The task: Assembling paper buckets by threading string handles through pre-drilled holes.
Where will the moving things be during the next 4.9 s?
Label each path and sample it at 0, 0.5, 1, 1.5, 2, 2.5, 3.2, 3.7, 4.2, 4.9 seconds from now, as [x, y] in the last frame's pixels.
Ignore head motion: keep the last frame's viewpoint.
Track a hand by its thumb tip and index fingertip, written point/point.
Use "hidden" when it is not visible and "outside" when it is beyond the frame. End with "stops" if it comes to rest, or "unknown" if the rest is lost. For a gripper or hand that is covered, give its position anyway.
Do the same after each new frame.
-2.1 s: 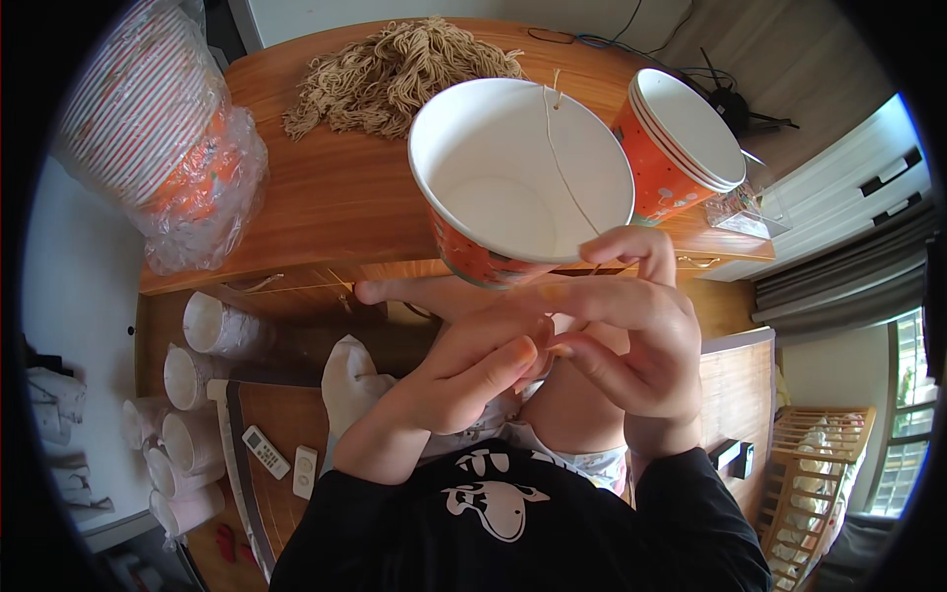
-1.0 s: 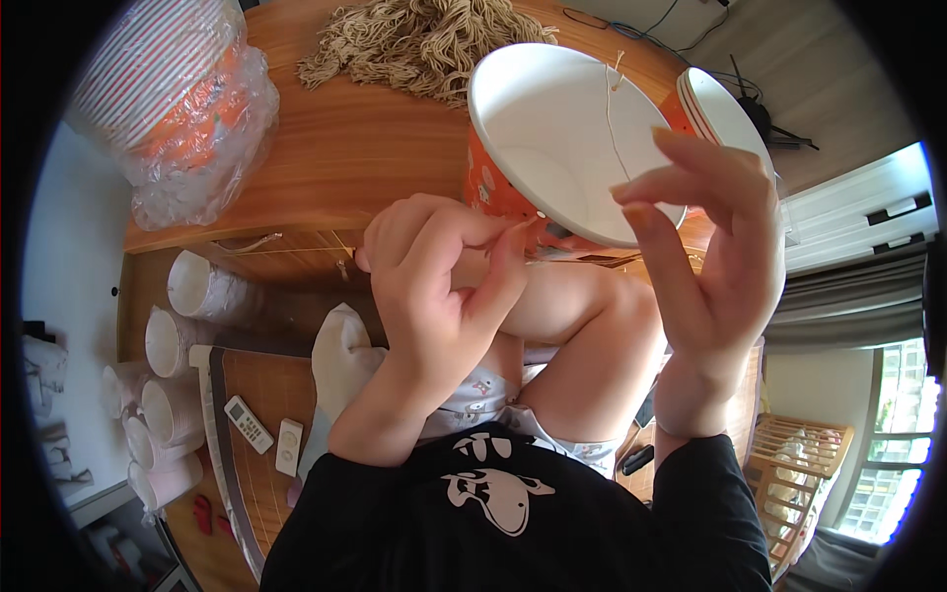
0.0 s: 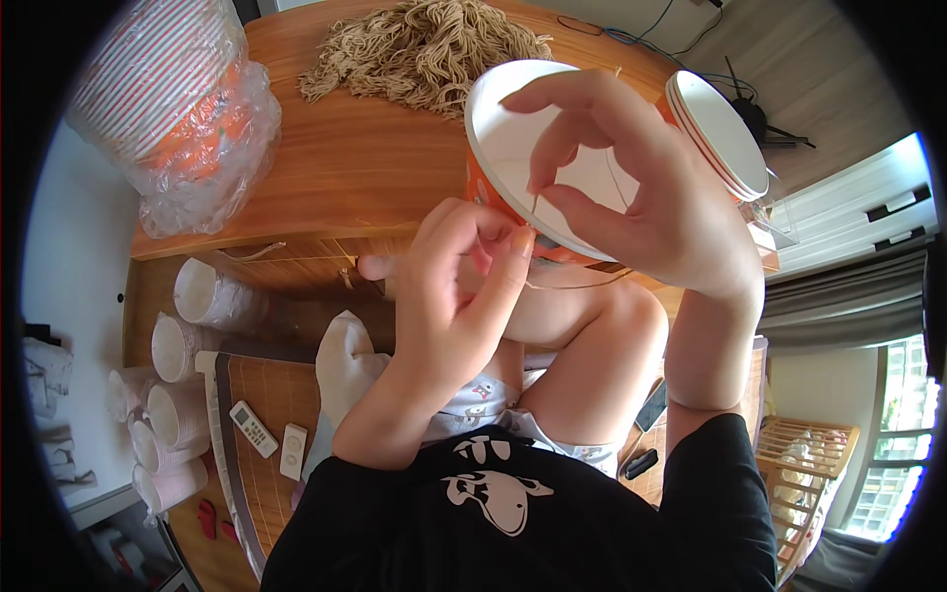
orange paper bucket: [545, 160] [572, 162] [568, 168] [565, 148] [569, 146] [565, 144] [565, 146] [578, 147] [558, 135] [563, 144]
tan string: [623, 201] [627, 209] [635, 225] [622, 207] [612, 201] [610, 195] [613, 193] [609, 189] [602, 139] [590, 176]
left hand: [526, 243]/[514, 246] [520, 244]/[528, 251] [512, 246]/[512, 239] [497, 246]/[491, 231] [505, 245]/[506, 227] [503, 252]/[511, 231] [525, 258]/[535, 227] [531, 237]/[538, 222] [527, 230]/[522, 213] [522, 224]/[533, 212]
right hand: [568, 194]/[522, 107] [542, 286]/[553, 249] [515, 310]/[553, 296] [530, 266]/[553, 242] [513, 299]/[523, 279] [542, 263]/[574, 253] [550, 268]/[592, 261] [574, 260]/[603, 250] [551, 235]/[550, 193] [552, 234]/[594, 204]

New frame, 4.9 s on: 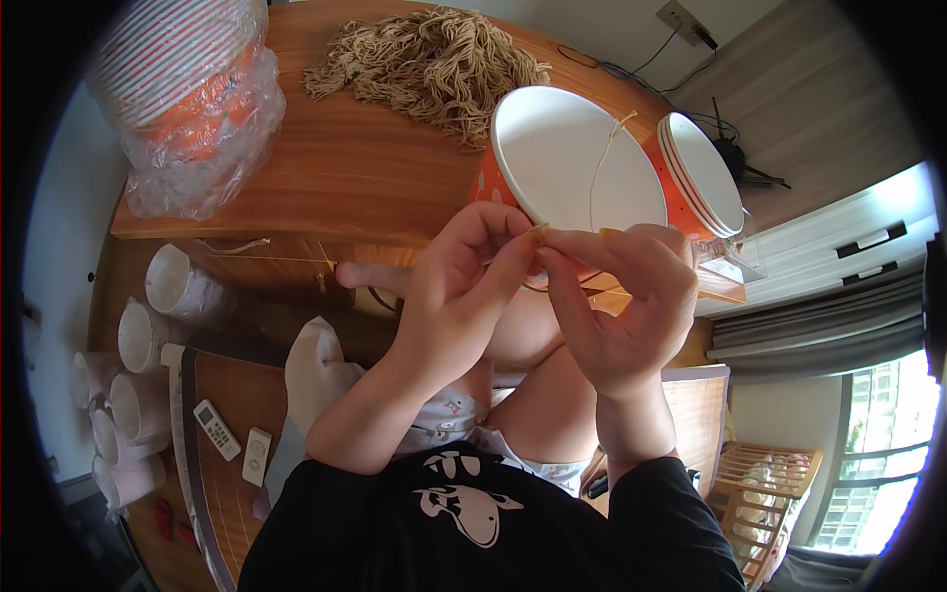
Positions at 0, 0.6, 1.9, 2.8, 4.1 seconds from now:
right hand: [548, 257]/[596, 233] [557, 280]/[592, 264] [561, 247]/[586, 221] [559, 246]/[576, 221] [561, 250]/[599, 228]

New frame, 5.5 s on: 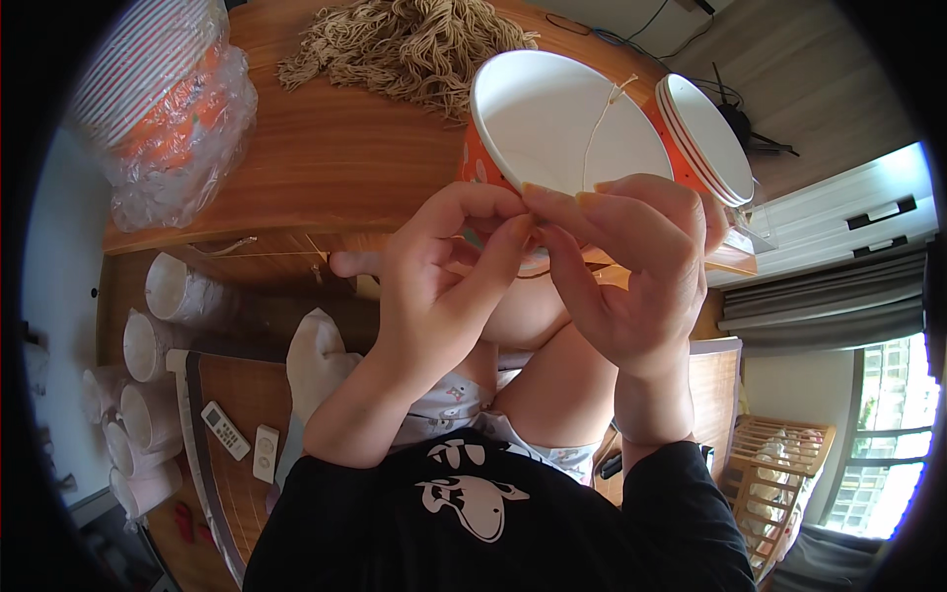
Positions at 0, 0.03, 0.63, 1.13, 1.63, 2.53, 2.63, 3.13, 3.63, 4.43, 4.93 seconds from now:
tan string: [583, 172] [583, 172] [586, 170] [583, 179] [583, 179] [596, 207] [594, 205] [573, 200] [565, 200] [581, 85] hidden
left hand: [515, 232]/[521, 212] [513, 230]/[520, 211] [519, 230]/[521, 214] [517, 237]/[517, 217] [512, 234]/[513, 209] [527, 214]/[557, 197] [532, 213]/[564, 193] [533, 244]/[563, 230] [537, 239]/[548, 233] [534, 242]/[530, 219] unknown
right hand: [550, 229]/[565, 196] [550, 230]/[565, 198] [559, 235]/[588, 201] [553, 235]/[586, 203] [572, 233]/[622, 199] [543, 297]/[571, 304] [539, 295]/[576, 290] [553, 266]/[607, 246] [579, 280]/[624, 266] [601, 219]/[603, 204] [618, 244]/[654, 214]

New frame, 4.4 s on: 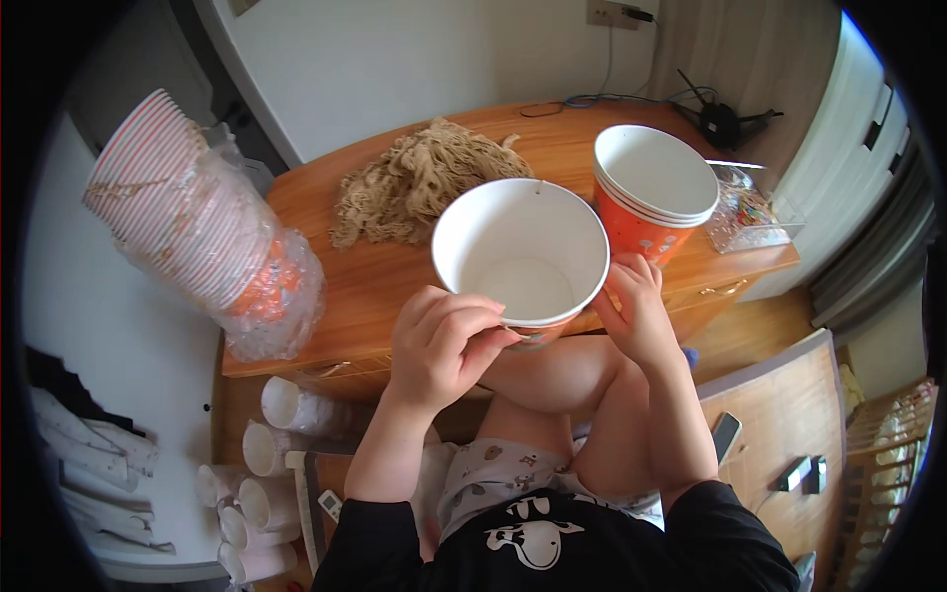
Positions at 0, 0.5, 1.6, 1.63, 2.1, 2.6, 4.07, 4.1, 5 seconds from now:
orange paper bucket: [521, 260] [249, 103] [133, 136] [135, 130] [131, 145] hidden hidden hidden [132, 144]
tan string: [537, 189] [223, 204] [145, 191] [145, 191] hidden hidden hidden hidden hidden
plastic water bottle: [690, 358] [690, 358] [690, 358] [690, 358] [690, 358] [687, 354] [717, 325] [725, 320] hidden
blue bottle cap: hidden hidden hidden hidden hidden [687, 353] [721, 335] [728, 333] outside
left hand: [515, 335]/[498, 323] [151, 221]/[143, 205] [135, 97]/[132, 126] [142, 97]/[139, 129] [102, 134]/[117, 143] [247, 254]/[244, 226] [545, 406]/[544, 393] [579, 406]/[581, 394] outside/[791, 535]
right hand: [598, 290]/[595, 277] [629, 304]/[651, 264] [691, 297]/[704, 274] [703, 295]/[716, 275] [719, 353]/[719, 355] [687, 356]/[700, 363] [719, 334]/[731, 341] [726, 330]/[739, 338] unknown

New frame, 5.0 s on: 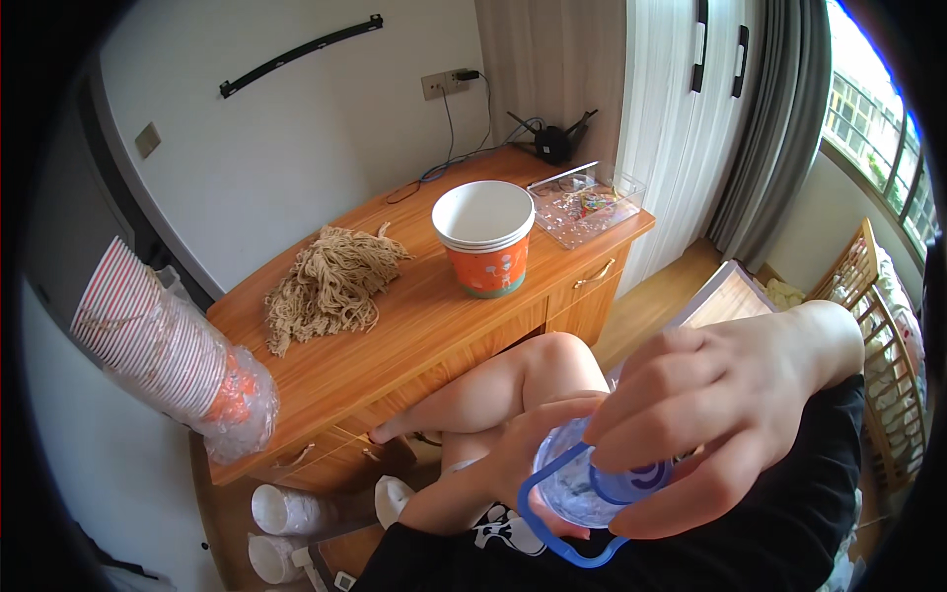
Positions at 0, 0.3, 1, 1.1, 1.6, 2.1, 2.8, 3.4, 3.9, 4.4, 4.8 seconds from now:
plastic water bottle: [577, 474] [532, 484] [407, 393] [403, 388] [471, 424] [537, 412] [464, 379] [561, 364] [611, 369] [655, 380] [662, 363]
blue bottle cap: [630, 474] [745, 426] [796, 456] [782, 461] [739, 453] [687, 283] [650, 407] [678, 272] hidden hidden hidden
left hand: [600, 522]/[599, 383] [544, 519]/[471, 471] [460, 529]/outside [386, 590]/outside [537, 417]/[389, 568] [524, 440]/[487, 365] [554, 370]/[499, 293] [622, 382]/[593, 312] [635, 394]/[614, 329] [664, 420]/[654, 351] [655, 396]/[624, 334]
right hand: [661, 492]/[638, 517] [735, 467]/[793, 475] [796, 478]/[811, 498] [790, 477]/[798, 500] [720, 470]/[779, 496] [684, 303]/[693, 268] [651, 411]/[652, 399] [685, 306]/[696, 279] [565, 263]/[566, 247] [667, 295]/[662, 281] [661, 321]/[659, 308]

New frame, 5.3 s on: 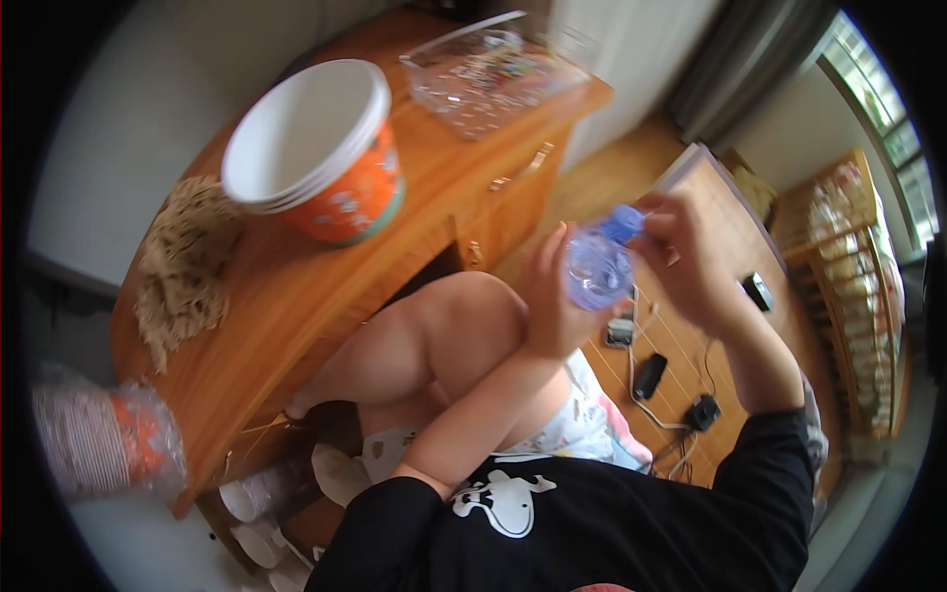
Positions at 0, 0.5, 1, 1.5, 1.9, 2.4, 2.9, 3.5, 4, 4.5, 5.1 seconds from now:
plastic water bottle: [598, 266] [551, 237] [546, 264] hidden hidden hidden hidden hidden hidden hidden hidden
blue bottle cap: [626, 222] [583, 207] hidden hidden hidden hidden hidden hidden hidden hidden hidden
orange paper bucket: [314, 145] [314, 145] [327, 132] [314, 119] [259, 108] [202, 324] [208, 301] stops
tan string: hidden hidden hidden hidden hidden hidden hidden [177, 296] [106, 437] [157, 477] [377, 502]
left hand: [621, 305]/[561, 232] [296, 186]/[302, 159] [308, 181]/[310, 186] [306, 164]/[302, 156] [201, 173]/[194, 162] [199, 395]/[187, 401] [152, 348]/[134, 306] [174, 295]/[172, 298] [122, 468]/[122, 465] [182, 510]/[180, 504] [388, 519]/[406, 520]
right hand: [625, 252]/[621, 219] [582, 194]/[589, 180] [534, 242]/[548, 243] [545, 250]/[543, 258] [535, 243]/[530, 250] [542, 245]/[543, 240] [416, 281]/[414, 262] [395, 256]/[380, 236] [269, 417]/[240, 393] [206, 499]/[172, 487] [390, 525]/[362, 538]

